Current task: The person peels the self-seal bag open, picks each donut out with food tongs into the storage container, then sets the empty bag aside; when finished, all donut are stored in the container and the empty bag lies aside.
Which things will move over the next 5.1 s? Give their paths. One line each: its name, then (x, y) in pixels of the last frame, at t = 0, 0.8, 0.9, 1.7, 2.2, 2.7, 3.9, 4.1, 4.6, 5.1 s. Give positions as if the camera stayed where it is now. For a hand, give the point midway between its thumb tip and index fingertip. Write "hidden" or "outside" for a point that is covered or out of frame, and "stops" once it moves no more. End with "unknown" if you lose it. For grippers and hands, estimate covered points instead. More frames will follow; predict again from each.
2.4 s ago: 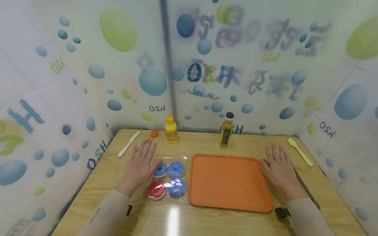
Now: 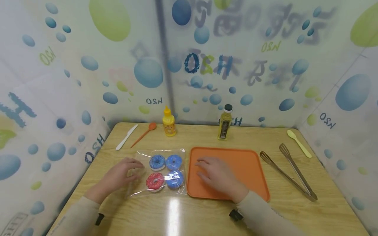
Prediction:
right hand: (193, 169) (175, 182) (174, 184) (171, 193) (174, 192) (176, 189) (168, 180) (167, 182) (170, 182) (177, 180)

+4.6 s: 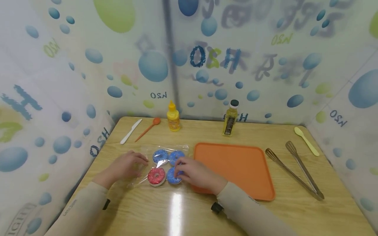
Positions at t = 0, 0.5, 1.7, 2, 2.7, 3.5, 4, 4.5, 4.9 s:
right hand: (174, 178) (181, 176) (177, 165) (174, 165) (180, 164) (187, 163) (182, 156) (179, 157) (185, 156)

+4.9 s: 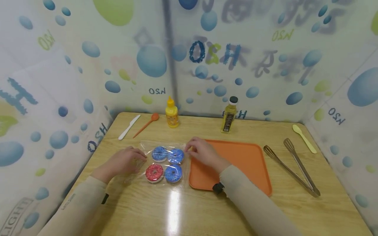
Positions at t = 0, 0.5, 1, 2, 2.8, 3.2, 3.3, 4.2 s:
left hand: (139, 166) (140, 165) (141, 165) (144, 161) (170, 158) (174, 159) (174, 158) (172, 154)
right hand: (183, 153) (189, 152) (196, 154) (193, 161) (193, 167) stops

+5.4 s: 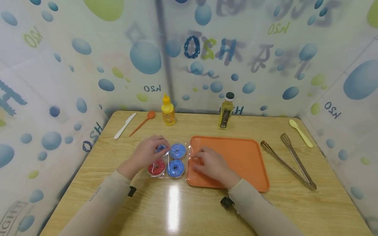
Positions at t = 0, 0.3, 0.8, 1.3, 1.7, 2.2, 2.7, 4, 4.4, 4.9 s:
brown food tongs: (292, 163) (292, 163) (292, 163) (292, 163) (292, 163) (292, 163) (292, 163) (292, 158) (285, 156) (254, 161)
right hand: (188, 163) (187, 162) (187, 159) (187, 159) (202, 157) (242, 157) (283, 160) (292, 163) (285, 160) (254, 165)

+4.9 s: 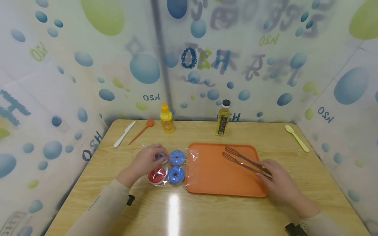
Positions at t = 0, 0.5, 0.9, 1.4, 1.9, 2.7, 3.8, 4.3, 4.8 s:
brown food tongs: (250, 165) (231, 169) (219, 170) (210, 173) (203, 173) (204, 173) (237, 169) (258, 165) (271, 164)
blue frosted donut: (176, 174) (176, 174) (176, 174) (176, 174) (172, 176) (174, 174) (206, 164) (227, 156) (240, 153)
right hand: (252, 169) (233, 172) (221, 173) (213, 174) (206, 174) (206, 175) (241, 173) (260, 169) (273, 169)

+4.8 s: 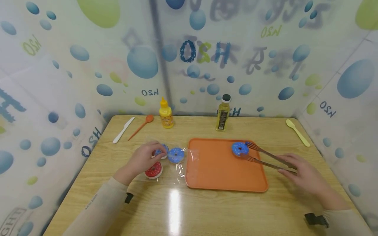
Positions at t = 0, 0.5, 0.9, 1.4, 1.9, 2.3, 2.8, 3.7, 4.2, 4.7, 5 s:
brown food tongs: (271, 161) (274, 161) (274, 159) (251, 165) (227, 172) (216, 172) (209, 167) (204, 159) (202, 158) (204, 161) (211, 163)
right hand: (274, 165) (277, 165) (276, 163) (253, 169) (230, 175) (218, 175) (209, 169) (204, 161) (201, 160) (204, 163) (212, 166)

